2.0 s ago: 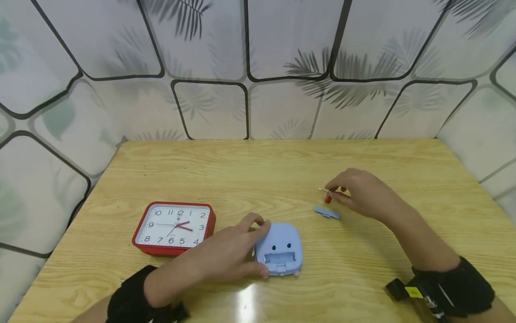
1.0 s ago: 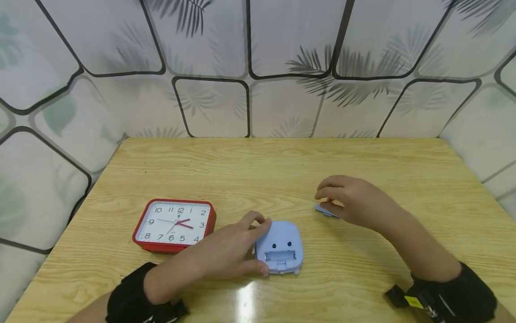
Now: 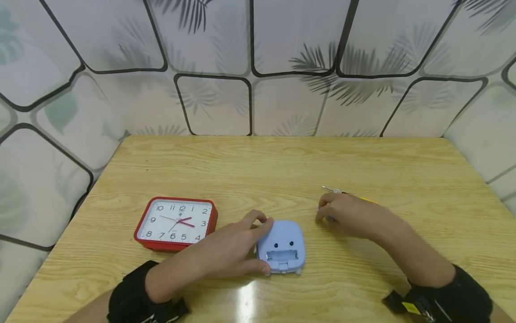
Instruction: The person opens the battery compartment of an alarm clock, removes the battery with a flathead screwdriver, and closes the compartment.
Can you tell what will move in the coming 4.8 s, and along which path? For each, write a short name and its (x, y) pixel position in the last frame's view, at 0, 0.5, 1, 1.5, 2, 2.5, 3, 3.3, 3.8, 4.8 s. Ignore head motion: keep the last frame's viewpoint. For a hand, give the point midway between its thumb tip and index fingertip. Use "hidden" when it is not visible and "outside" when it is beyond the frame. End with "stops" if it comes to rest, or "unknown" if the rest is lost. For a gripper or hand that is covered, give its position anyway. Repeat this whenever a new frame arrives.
light blue battery cover: (329, 218) (324, 222) (313, 219) (305, 220) (284, 255) (279, 255) stops
right hand: (323, 225) (320, 227) (321, 223) (310, 225) (294, 258) (288, 257) (287, 255) (288, 254) (289, 257) (288, 263)

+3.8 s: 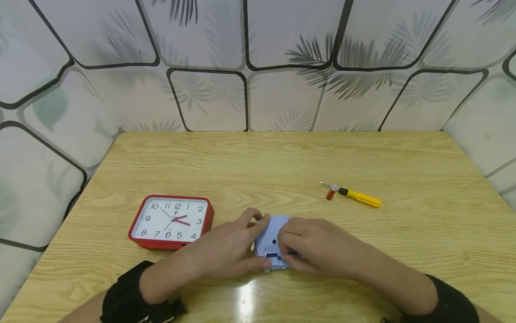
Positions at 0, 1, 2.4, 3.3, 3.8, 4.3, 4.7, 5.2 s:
light blue alarm clock: (276, 240) (276, 240) (281, 248) (274, 224) (272, 225) (270, 224) (273, 222) (266, 217)
light blue battery cover: (276, 249) (276, 252) (283, 257) (282, 241) (283, 243) (286, 239) hidden hidden
left hand: (271, 237) (270, 235) (272, 241) (269, 223) (267, 223) (265, 220) (266, 220) (261, 214)
right hand: (286, 254) (285, 260) (285, 252) (288, 244) (292, 251) (288, 249) (283, 245) (285, 241)

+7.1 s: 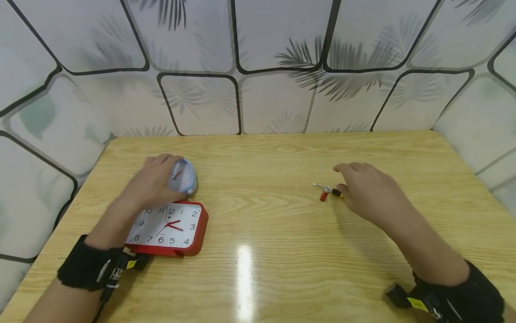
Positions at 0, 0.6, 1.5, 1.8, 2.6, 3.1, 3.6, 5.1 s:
red alarm clock with black back: (166, 228) (166, 228) (170, 229) (177, 228) (218, 206) (240, 211) (256, 226) (270, 234)
black battery cover: hidden hidden hidden hidden hidden (265, 221) (286, 233) (284, 242)
left hand: (185, 175) (198, 199) (202, 228) (208, 218) (223, 199) (233, 202) (242, 217) (257, 232)
right hand: (336, 181) (350, 196) (350, 199) (349, 199) (337, 182) (298, 206) (276, 228) (288, 240)

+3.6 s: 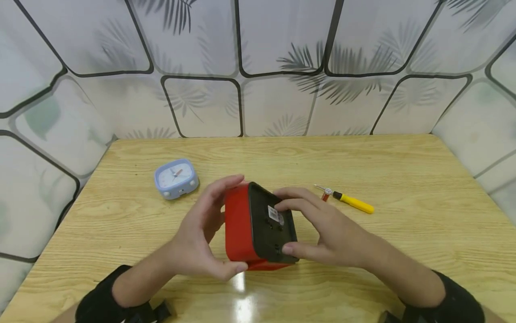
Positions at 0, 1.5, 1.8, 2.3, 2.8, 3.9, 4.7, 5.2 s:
red alarm clock with black back: (260, 225) (273, 235) (277, 237) (277, 247) (280, 233) stops
black battery cover: (288, 233) (286, 243) (283, 245) (279, 252) (278, 239) stops
left hand: (245, 217) (260, 232) (257, 235) (254, 247) (261, 256) (257, 266) stops
right hand: (279, 228) (290, 241) (287, 245) (280, 253) (282, 245) (284, 245) (285, 241) (286, 239)

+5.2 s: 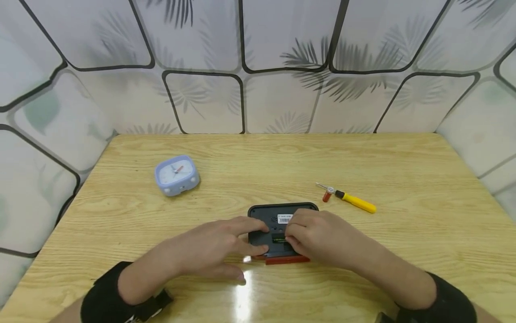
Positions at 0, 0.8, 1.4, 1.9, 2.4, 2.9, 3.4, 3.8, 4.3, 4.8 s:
black battery cover: (281, 236) (303, 226) (318, 218) (314, 228) (323, 232) stops
yellow-handled flathead screwdriver: (347, 197) (347, 197) (347, 197) (347, 197) (347, 197) (347, 197) (346, 196) (347, 191) (349, 178) (352, 175)
left hand: (257, 265) (256, 260) (242, 255) stops
right hand: (287, 238) (313, 214) (331, 221) (323, 232) (349, 198) (350, 190) (346, 200) (347, 196) (351, 184) (351, 180)

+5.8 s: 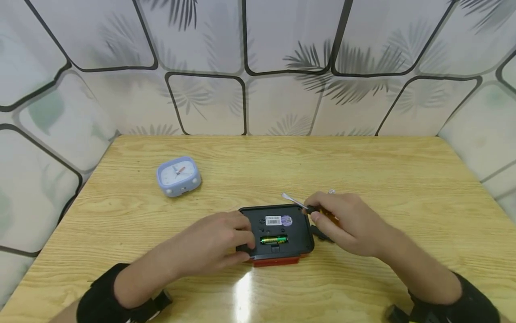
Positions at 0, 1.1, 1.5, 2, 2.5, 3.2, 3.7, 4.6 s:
yellow-handled flathead screwdriver: (318, 211) (283, 246) (277, 237) (274, 236) (274, 234) (274, 234) (267, 230) (246, 226)
left hand: (250, 254) (269, 247) (261, 243) (259, 240) (259, 238) (260, 239) (249, 232) (239, 223)
right hand: (308, 214) (292, 251) (290, 231) (289, 232) (287, 231) (288, 230) (287, 230) (290, 236)

